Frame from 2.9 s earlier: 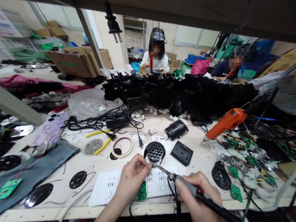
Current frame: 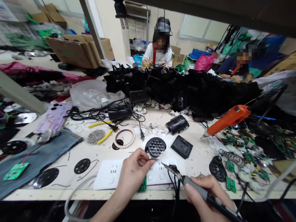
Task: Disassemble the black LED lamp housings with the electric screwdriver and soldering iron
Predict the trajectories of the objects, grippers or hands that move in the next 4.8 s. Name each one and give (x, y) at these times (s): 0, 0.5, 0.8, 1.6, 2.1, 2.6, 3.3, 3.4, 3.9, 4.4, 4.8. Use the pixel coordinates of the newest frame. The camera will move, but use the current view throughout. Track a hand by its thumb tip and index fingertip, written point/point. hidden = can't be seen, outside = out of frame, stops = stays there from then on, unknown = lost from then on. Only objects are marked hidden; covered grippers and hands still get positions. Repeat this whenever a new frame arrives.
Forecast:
soldering iron: (201, 193) (197, 179) (191, 168) (187, 162) (187, 162) (187, 164) (188, 163) (188, 163) (188, 165) (192, 167) (192, 168)
green circuit board with red wires: (143, 184) (143, 176) (143, 174) stops
left hand: (153, 160)/(148, 161) (153, 153)/(146, 154) (153, 152)/(147, 152) (154, 151)/(146, 152) (154, 151)/(147, 151) (154, 151)/(147, 152) (155, 151)/(147, 152) (155, 152)/(147, 152) (154, 153)/(147, 153) stops
right hand: (185, 181)/(189, 185) (181, 169)/(185, 173) (175, 159)/(178, 165) (171, 152)/(175, 161) (171, 153)/(176, 163) (171, 155)/(176, 165) (171, 155)/(176, 163) (171, 154)/(176, 164) (172, 156)/(176, 166) (175, 159)/(178, 168) (175, 159)/(179, 168)

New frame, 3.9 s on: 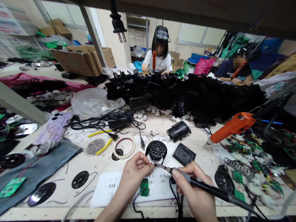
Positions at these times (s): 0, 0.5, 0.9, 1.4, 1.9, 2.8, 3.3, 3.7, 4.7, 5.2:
soldering iron: (192, 181) (196, 184) (196, 184) (194, 185) (193, 185) outside (258, 183) stops
black LED lamp housing with honeycomb lens: (156, 152) (156, 152) (156, 152) (156, 152) (156, 152) (156, 152) (156, 152) (156, 152) (156, 149) (147, 158)
green circuit board with red wires: (144, 187) (144, 188) (144, 188) (144, 189) (145, 188) (148, 181) (147, 183) (146, 185) (149, 179) (145, 187)
left hand: (156, 165)/(148, 165) (156, 165)/(148, 165) (155, 166)/(148, 166) (154, 167)/(146, 168) (154, 163)/(147, 165) (157, 163)/(150, 161) (152, 158)/(150, 161) (152, 157)/(149, 161) (152, 152)/(150, 141) (144, 150)/(150, 148)
right hand: (174, 170)/(180, 180) (178, 172)/(182, 182) (178, 173)/(182, 183) (175, 174)/(180, 184) (174, 174)/(180, 183) outside unknown

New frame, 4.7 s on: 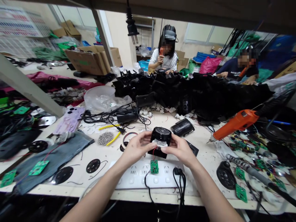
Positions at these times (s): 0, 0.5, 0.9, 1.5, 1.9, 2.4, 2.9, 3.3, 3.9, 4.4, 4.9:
black LED lamp housing with honeycomb lens: (160, 141) (152, 148) (152, 159) (151, 159) (150, 157) (150, 151) (150, 145) (151, 140) (150, 140) (152, 136) (154, 138)
green circuit board with red wires: (154, 166) (151, 174) (150, 187) (147, 185) (147, 182) (148, 174) (150, 164) (150, 158) (149, 157) (153, 153) (152, 156)
white power strip: (146, 175) (146, 175) (146, 175) (146, 175) (146, 175) (146, 175) (146, 175) (146, 175) (144, 173) (144, 164) (144, 164)
black power cord with plug: (181, 185) (181, 185) (181, 185) (181, 185) (181, 185) (181, 185) (181, 185) (181, 185) (180, 181) (181, 170) (181, 170)
left hand: (158, 144)/(156, 134) (150, 141)/(155, 141) (143, 148)/(155, 150) (145, 150)/(157, 155) (145, 148)/(156, 152) (145, 143)/(155, 145) (145, 138)/(155, 140) (146, 135)/(156, 136) (144, 134)/(154, 135) (147, 130)/(157, 132) (149, 131)/(158, 133)
right hand: (162, 149)/(161, 138) (179, 151)/(176, 146) (182, 178)/(180, 163) (181, 179)/(178, 167) (181, 178)/(177, 167) (180, 177)/(177, 167) (180, 177)/(177, 168) (181, 177)/(178, 168) (177, 192)/(180, 195) (184, 173)/(184, 175) (176, 146)/(175, 153)

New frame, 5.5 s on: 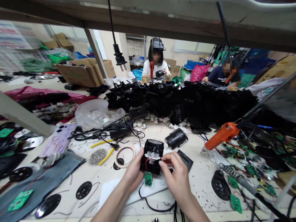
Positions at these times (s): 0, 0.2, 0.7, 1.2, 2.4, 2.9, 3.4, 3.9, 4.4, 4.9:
soldering iron: (246, 184) (246, 184) (246, 184) (246, 184) (249, 186) (229, 193) (198, 202) (183, 182) (180, 182) (179, 182)
black LED lamp housing with honeycomb lens: (152, 157) (151, 157) (152, 151) (155, 150) (154, 156) stops
green circuit board with red wires: (148, 178) (146, 179) (147, 178) (148, 180) (147, 185) (145, 189) (146, 189) (146, 186) stops
left hand: (145, 146)/(152, 145) (143, 147)/(149, 145) (146, 145)/(148, 143) (148, 149)/(147, 146) (153, 162)/(150, 165) (153, 164)/(150, 167) (154, 165)/(151, 166) stops
right hand: (163, 161)/(162, 162) (160, 164)/(163, 153) (160, 158)/(159, 145) (163, 156)/(161, 146) (236, 196)/(241, 199) unknown

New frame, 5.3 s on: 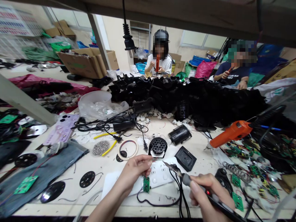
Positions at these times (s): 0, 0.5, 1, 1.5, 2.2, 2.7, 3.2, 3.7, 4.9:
soldering iron: (203, 191) (218, 185) (210, 188) (210, 192) (209, 194) (212, 193) (186, 195) (180, 195) (169, 178)
green circuit board with red wires: (146, 184) (145, 189) (148, 182) (148, 182) (148, 182) (148, 182) hidden hidden (146, 193)
white round LED plate: hidden hidden hidden hidden hidden (135, 148) (162, 184) (164, 178) (158, 172)
left hand: (155, 162)/(154, 160) (151, 168)/(149, 162) (140, 146)/(139, 143) (141, 145)/(143, 139) (141, 147)/(142, 139) (138, 147)/(136, 142) (164, 184)/(158, 174) (166, 178)/(161, 170) (152, 169)/(151, 170)
right hand: (191, 180)/(190, 182) (207, 178)/(205, 166) (201, 185)/(196, 172) (200, 186)/(194, 175) (199, 190)/(195, 179) (200, 186)/(196, 176) (174, 195)/(174, 180) (168, 192)/(171, 182) (160, 175)/(163, 165)

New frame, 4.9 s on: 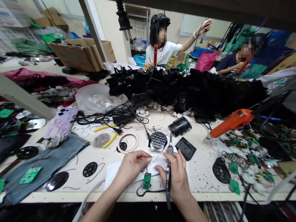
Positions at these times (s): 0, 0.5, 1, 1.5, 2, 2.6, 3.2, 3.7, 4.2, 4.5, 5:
soldering iron: (169, 166) (200, 193) (181, 184) (180, 180) (178, 182) (184, 187) (187, 188) (186, 189) (182, 187) (180, 185) (177, 186)
right hand: (160, 164)/(163, 155) (193, 189)/(187, 173) (174, 179)/(170, 169) (173, 177)/(169, 167) (171, 179)/(166, 169) (177, 183)/(172, 171) (179, 183)/(174, 172) (179, 184)/(174, 173) (175, 183)/(170, 172) (174, 182)/(169, 172) (172, 184)/(167, 175)

